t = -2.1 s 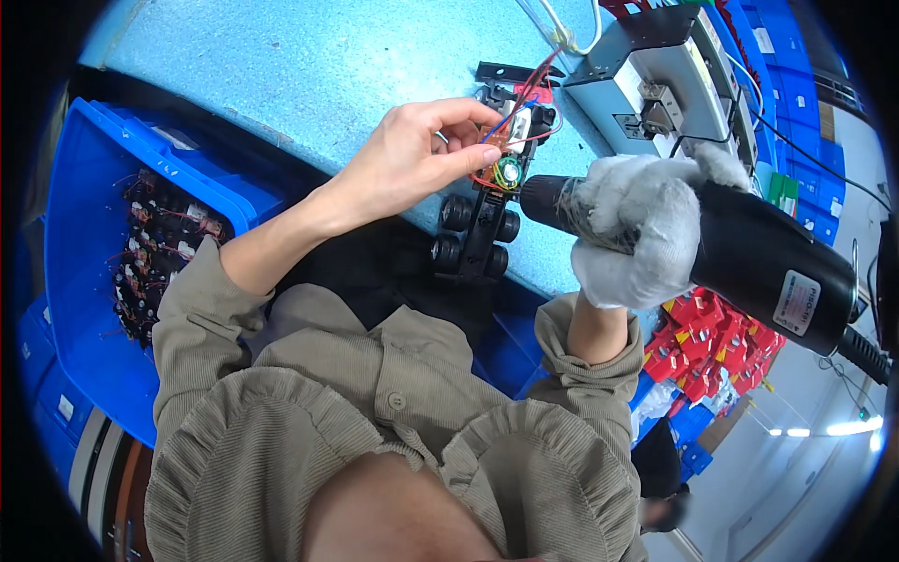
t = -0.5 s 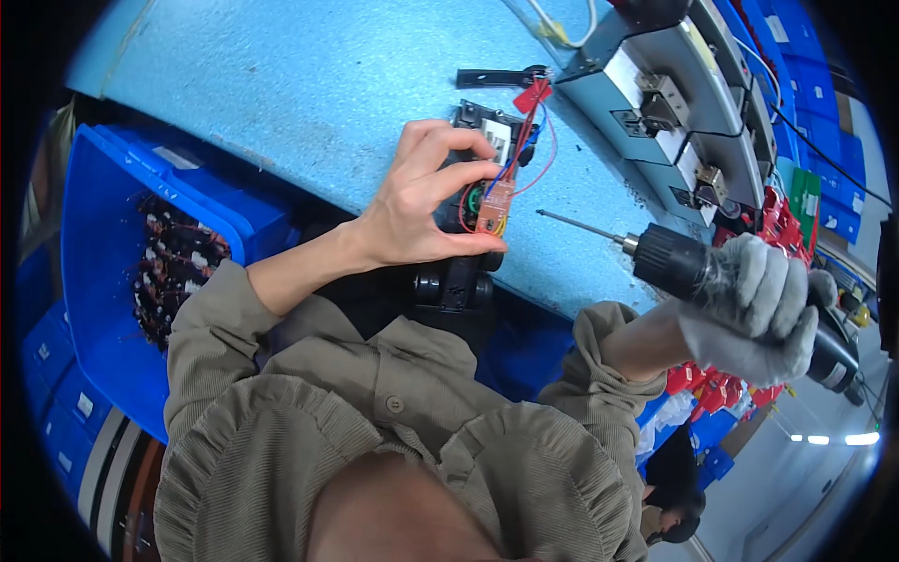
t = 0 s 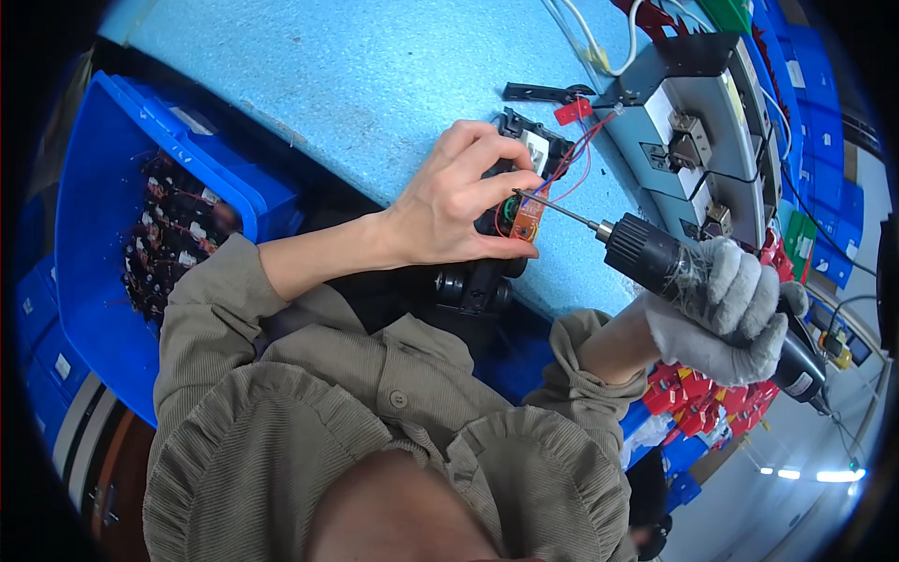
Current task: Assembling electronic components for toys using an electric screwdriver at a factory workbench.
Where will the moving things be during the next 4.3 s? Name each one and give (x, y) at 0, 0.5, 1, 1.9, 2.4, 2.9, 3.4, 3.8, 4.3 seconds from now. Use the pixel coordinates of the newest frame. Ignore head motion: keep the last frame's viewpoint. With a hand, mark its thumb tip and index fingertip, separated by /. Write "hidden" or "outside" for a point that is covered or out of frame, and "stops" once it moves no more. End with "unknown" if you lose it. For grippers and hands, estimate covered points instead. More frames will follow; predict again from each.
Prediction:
black electric screwdriver: (716, 295) (718, 297) (725, 280) (836, 285) (800, 284) (814, 202) (763, 297) (720, 275) (722, 273)
right hand: (782, 339)/(815, 298) (784, 337)/(817, 296) (789, 304)/(819, 256) (875, 319)/(858, 303) (839, 303)/(838, 285) (831, 194)/(823, 175) (797, 313)/(779, 314) (766, 286)/(753, 287) (775, 288)/(795, 244)

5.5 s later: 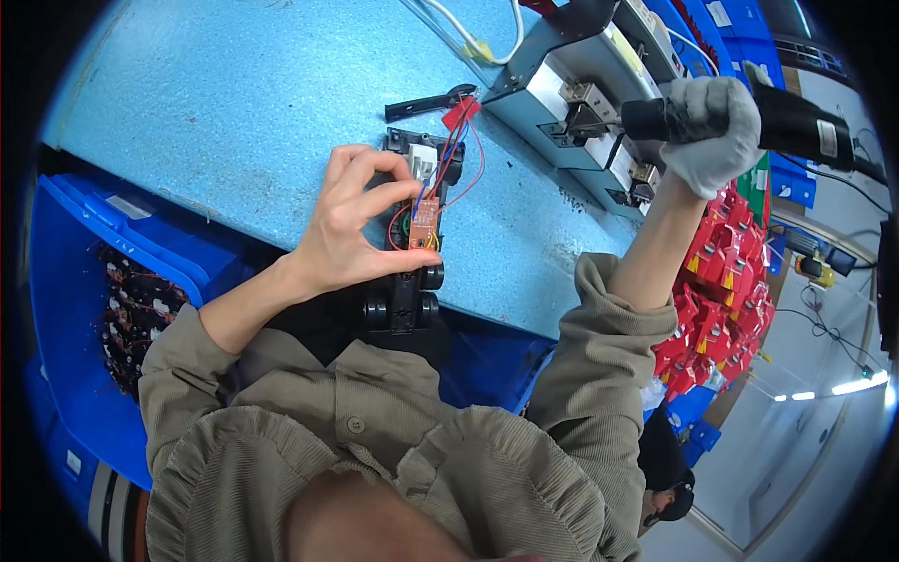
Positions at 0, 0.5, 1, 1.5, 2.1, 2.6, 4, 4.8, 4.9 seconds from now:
black electric screwdriver: (737, 121) (656, 268) (640, 269) (632, 354) (601, 295) (581, 349) (603, 534) (605, 520) (602, 523)
black toy truck chassis with wiring: (413, 236) (411, 235) (414, 234) (420, 218) (108, 259) hidden hidden hidden hidden
black toy truck chassis with wiring: hidden hidden hidden hidden hidden hidden (552, 399) (598, 416) (610, 411)
left hand: (422, 255)/(414, 193) (415, 249)/(420, 188) (421, 247)/(428, 188) (453, 234)/(413, 162) (103, 246)/(102, 247) (126, 201)/(115, 200) (549, 383)/(556, 388) (597, 395)/(620, 395) (604, 393)/(629, 391)
right hand: (746, 97)/(729, 125) (712, 263)/(689, 272) (674, 262)/(701, 199) (630, 339)/(601, 325) (637, 270)/(632, 257) (602, 328)/(599, 316) (618, 538)/(623, 516) (619, 521)/(624, 500) (616, 525)/(622, 505)

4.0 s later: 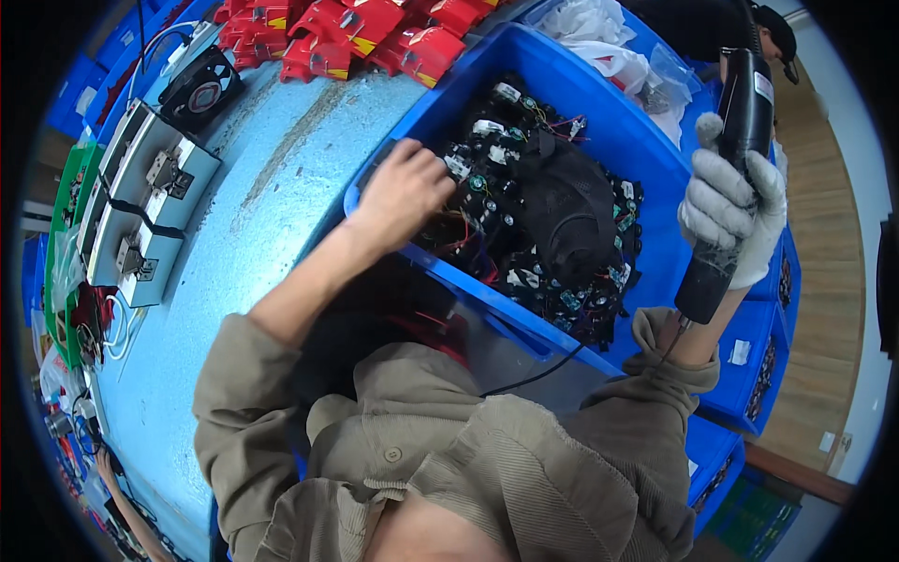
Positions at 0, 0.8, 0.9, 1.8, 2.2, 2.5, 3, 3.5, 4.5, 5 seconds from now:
black electric screwdriver: (730, 190) (689, 173) (696, 181) (654, 182) (406, 233) (202, 278) (205, 327) (200, 337) (198, 344) (226, 303)
black toy truck chassis with wiring: (457, 197) (408, 168) (391, 151) (200, 371) (199, 334) (189, 344) (205, 373) (217, 370) (200, 381) (226, 335)
black toy truck chassis with green board: hidden hidden hidden hidden hidden (153, 482) (153, 482) (153, 482) (153, 482) (184, 414)
black toy truck chassis with green board: hidden hidden hidden hidden hidden hidden (166, 480) (166, 480) (166, 480) (171, 441)
black toy truck chassis with green board: hidden hidden hidden hidden hidden hidden hidden hidden (159, 520) (166, 457)
left hand: (424, 204)/(436, 192) (354, 182)/(352, 144) (337, 179)/(332, 137) (191, 373)/(166, 323) (162, 361)/(159, 324) (202, 351)/(202, 328) (140, 383)/(136, 370) (255, 413)/(236, 410) (132, 419)/(131, 410) (149, 459)/(162, 478)
right hand: (758, 157)/(702, 122) (708, 138)/(653, 110) (717, 148)/(667, 118) (683, 132)/(612, 97) (381, 178)/(336, 137) (185, 296)/(192, 258) (213, 364)/(215, 345) (224, 374)/(212, 359) (203, 374)/(203, 358) (232, 344)/(234, 326)

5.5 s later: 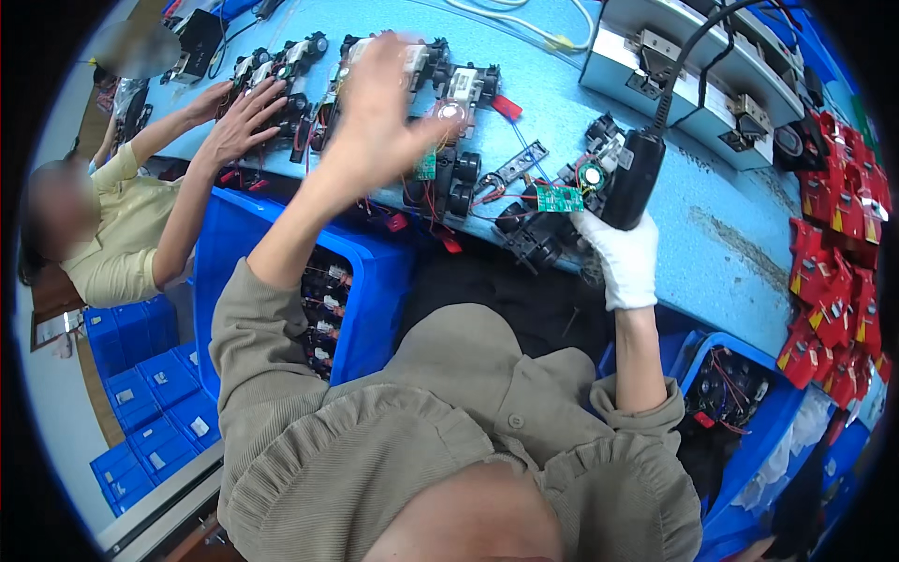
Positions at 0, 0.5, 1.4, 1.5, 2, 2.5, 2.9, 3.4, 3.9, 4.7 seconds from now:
black electric screwdriver: (625, 197) (642, 214) (701, 250) (699, 250) (700, 247) (721, 263) (721, 241) (616, 180) (591, 174) (636, 164)
black toy truck chassis with wiring: (565, 197) (590, 218) (566, 192) (566, 192) (563, 193) (568, 182) (576, 186) (561, 187) (547, 188) (562, 178)
left hand: (451, 124)/(414, 45) (601, 162)/(600, 147) (491, 113)/(501, 92) (493, 123)/(503, 109) (509, 167)/(519, 160) (542, 207)/(547, 201) (562, 212)/(568, 200) (523, 193)/(523, 187) (518, 162)/(517, 154) (542, 104)/(535, 96)
right hand: (578, 211)/(590, 199) (607, 229)/(616, 218) (713, 232)/(699, 206) (712, 233)/(699, 204) (713, 229)/(700, 202) (736, 233)/(734, 210) (740, 217)/(747, 195) (585, 196)/(575, 169) (573, 170)/(556, 139) (621, 153)/(604, 128)

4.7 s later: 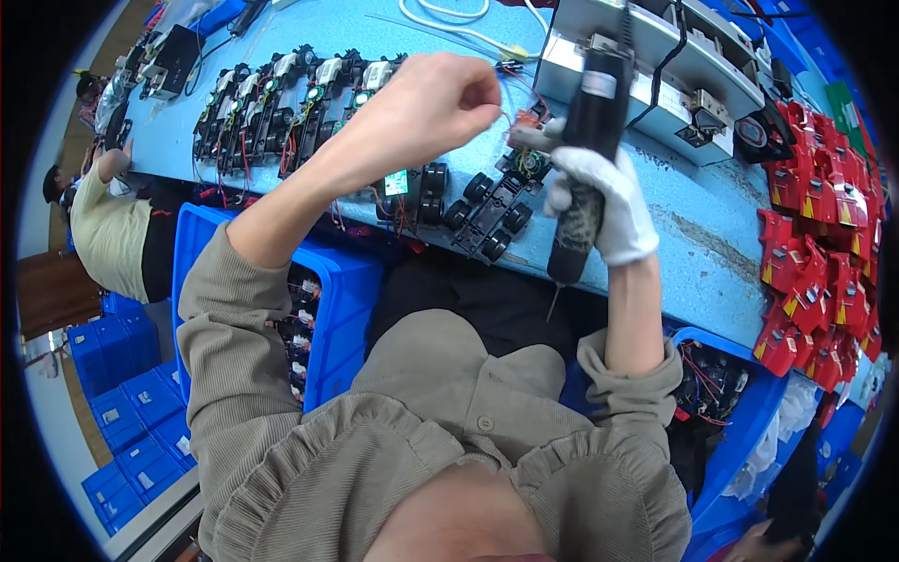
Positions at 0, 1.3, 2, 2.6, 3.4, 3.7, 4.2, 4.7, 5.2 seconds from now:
black electric screwdriver: (587, 166) (672, 211) (806, 114) (708, 183) (654, 176) (829, 200) (734, 205) (649, 166) (636, 142)
black toy truck chassis with wiring: (510, 183) (523, 178) (526, 197) (535, 203) (538, 199) (534, 212) (542, 215) (538, 209) (535, 208)
left hand: (492, 113)/(487, 105) (508, 179)/(514, 165) (520, 207)/(507, 170) (534, 199)/(516, 161) (540, 210)/(520, 173) (533, 173)/(527, 136) (538, 139)/(553, 126) (539, 139)/(549, 134) (533, 148)/(542, 137)
right hand: (569, 156)/(555, 133) (675, 184)/(687, 158) (803, 75)/(794, 89) (752, 159)/(728, 154) (619, 148)/(627, 112) (833, 151)/(837, 144) (776, 172)/(745, 186) (624, 120)/(607, 136) (576, 130)/(588, 81)

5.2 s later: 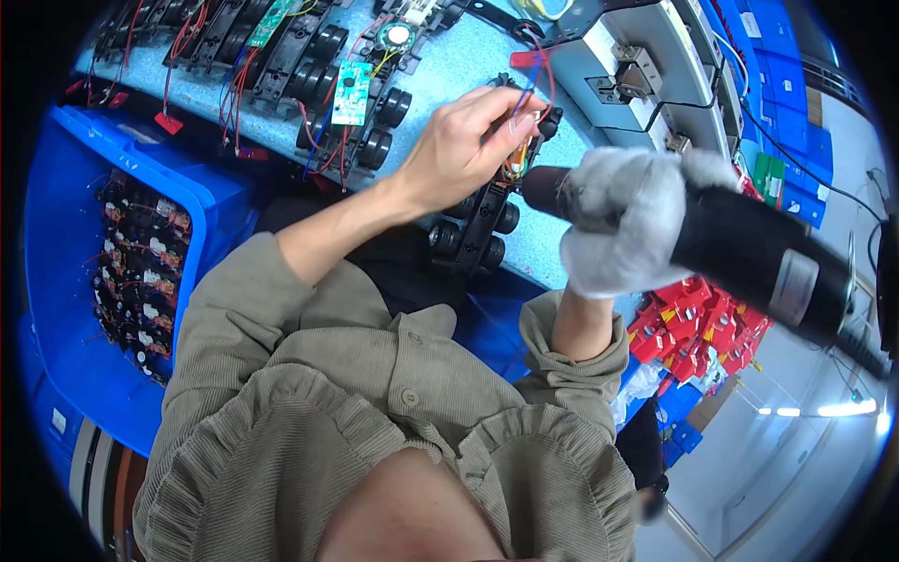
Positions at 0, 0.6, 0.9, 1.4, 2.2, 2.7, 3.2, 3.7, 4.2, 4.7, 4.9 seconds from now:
black electric screwdriver: (695, 232) (777, 89) (753, 186) (713, 234) (718, 188) (738, 192) (759, 161) (712, 215) (726, 227) (743, 295) (693, 208)
black toy truck chassis with wiring: (492, 183) (504, 173) (508, 167) (500, 170) (499, 169) (491, 168) (501, 169) (502, 168) (500, 167) (492, 209) (195, 329)
left hand: (524, 122)/(531, 110) (504, 143)/(505, 115) (510, 180)/(516, 124) (518, 192)/(525, 131) (521, 190)/(526, 131) (518, 191)/(520, 133) (504, 191)/(527, 127) (506, 187)/(528, 127) (508, 181)/(530, 125) (499, 220)/(495, 127) (208, 350)/(197, 248)
right hand: (637, 172)/(683, 145) (784, 74)/(766, 83) (792, 177)/(781, 158) (761, 248)/(775, 217) (757, 185)/(771, 157) (780, 186)/(792, 152) (797, 156)/(780, 143) (758, 223)/(771, 184) (744, 222)/(758, 174) (785, 289)/(773, 296) (751, 198)/(746, 199)

